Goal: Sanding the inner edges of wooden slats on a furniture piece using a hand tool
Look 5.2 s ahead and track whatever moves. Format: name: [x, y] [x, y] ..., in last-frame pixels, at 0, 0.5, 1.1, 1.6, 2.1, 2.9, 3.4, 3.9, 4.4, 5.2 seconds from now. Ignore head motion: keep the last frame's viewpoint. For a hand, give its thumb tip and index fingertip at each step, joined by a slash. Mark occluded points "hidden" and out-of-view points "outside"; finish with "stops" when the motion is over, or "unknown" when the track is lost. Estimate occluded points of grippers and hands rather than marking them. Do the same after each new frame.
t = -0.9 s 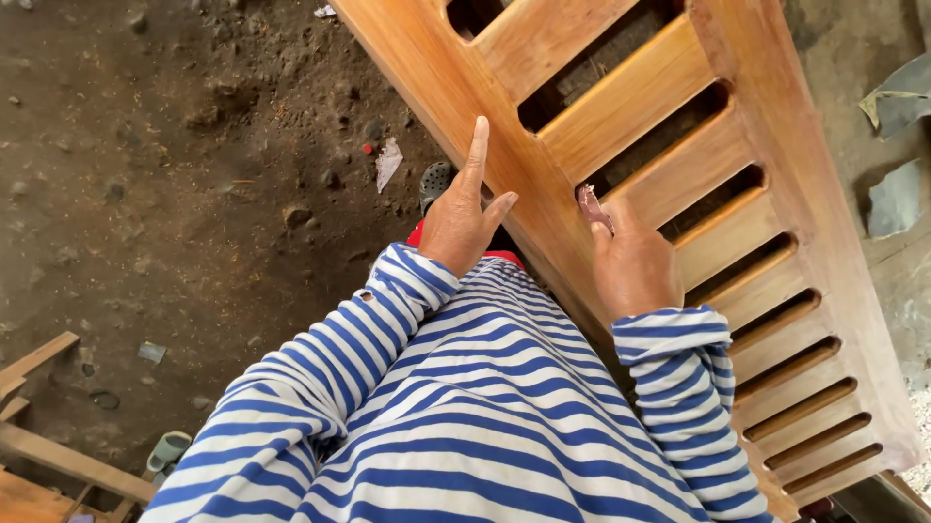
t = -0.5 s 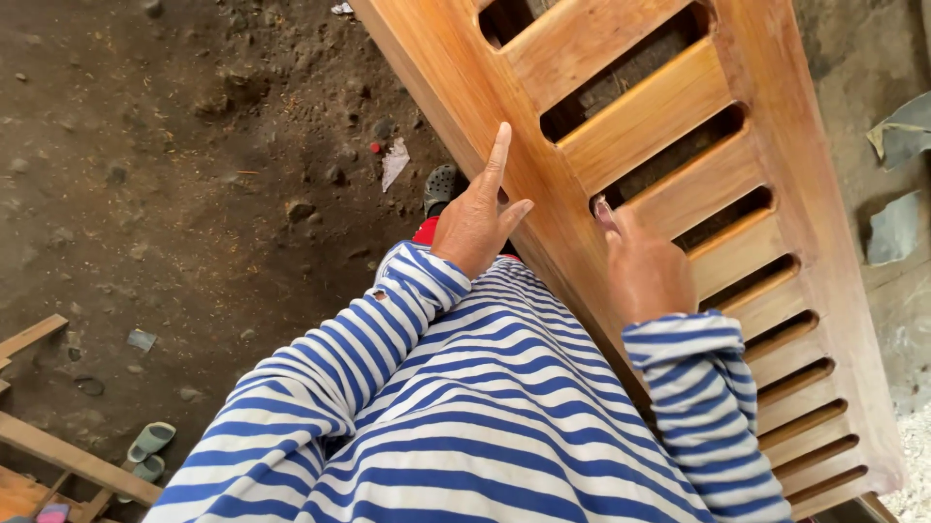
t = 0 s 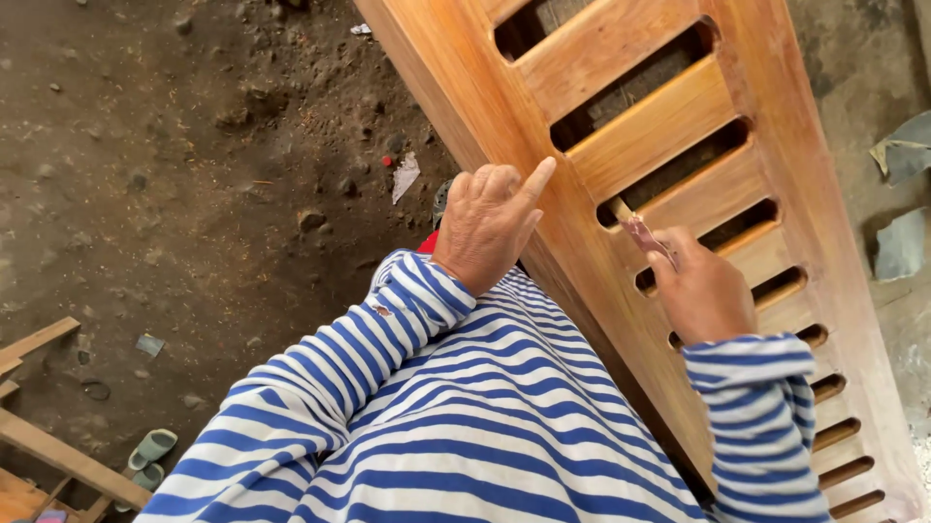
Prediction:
stick wrapped in reddish sandpaper: [644, 238] [688, 316] [695, 350] [679, 340] [699, 316] [688, 278] [671, 288] [611, 228] [602, 197] [534, 152]
left hand: [535, 214]/[554, 165] [611, 259]/[607, 230] [590, 238]/[589, 207] [595, 230]/[610, 167] [590, 294]/[629, 251] [562, 175]/[556, 143] [545, 185]/[539, 139] [615, 269]/[618, 197] [578, 252]/[595, 193] [490, 182]/[572, 129]
right hand: [652, 258]/[653, 242] [692, 341]/[696, 328] [699, 373]/[697, 360] [681, 362]/[677, 350] [693, 338]/[694, 327] [696, 280]/[679, 271] [678, 286]/[663, 279] [609, 222]/[611, 207] [608, 189]/[595, 190] [794, 72]/[821, 59]

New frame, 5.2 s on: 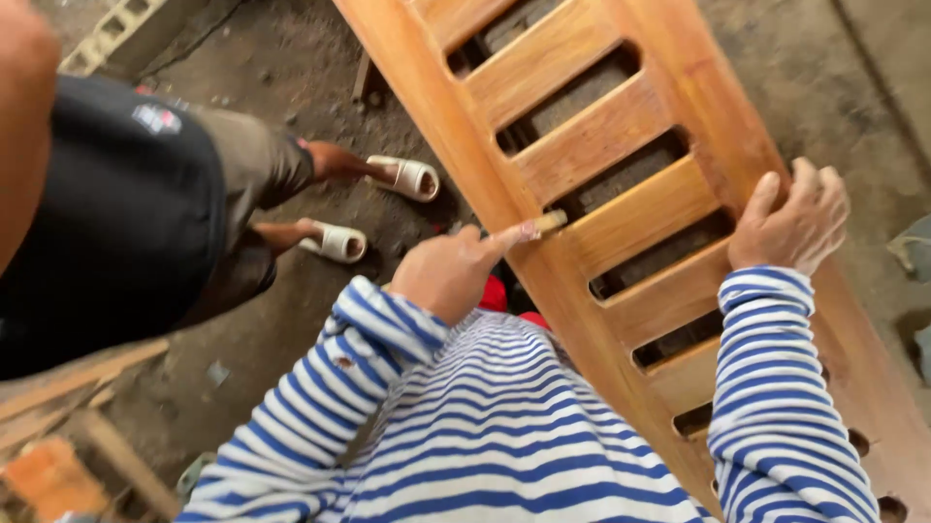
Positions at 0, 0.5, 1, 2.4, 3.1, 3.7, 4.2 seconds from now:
stick wrapped in reddish sandpaper: [512, 237] [546, 225] [544, 228] [546, 224] [551, 221] [547, 226] [558, 216]
left hand: [475, 259]/[543, 221] [526, 232]/[514, 247] [524, 239]/[546, 223] [535, 239]/[540, 226] [540, 237]/[545, 230] [536, 240]/[544, 229] [553, 239]/[558, 239]

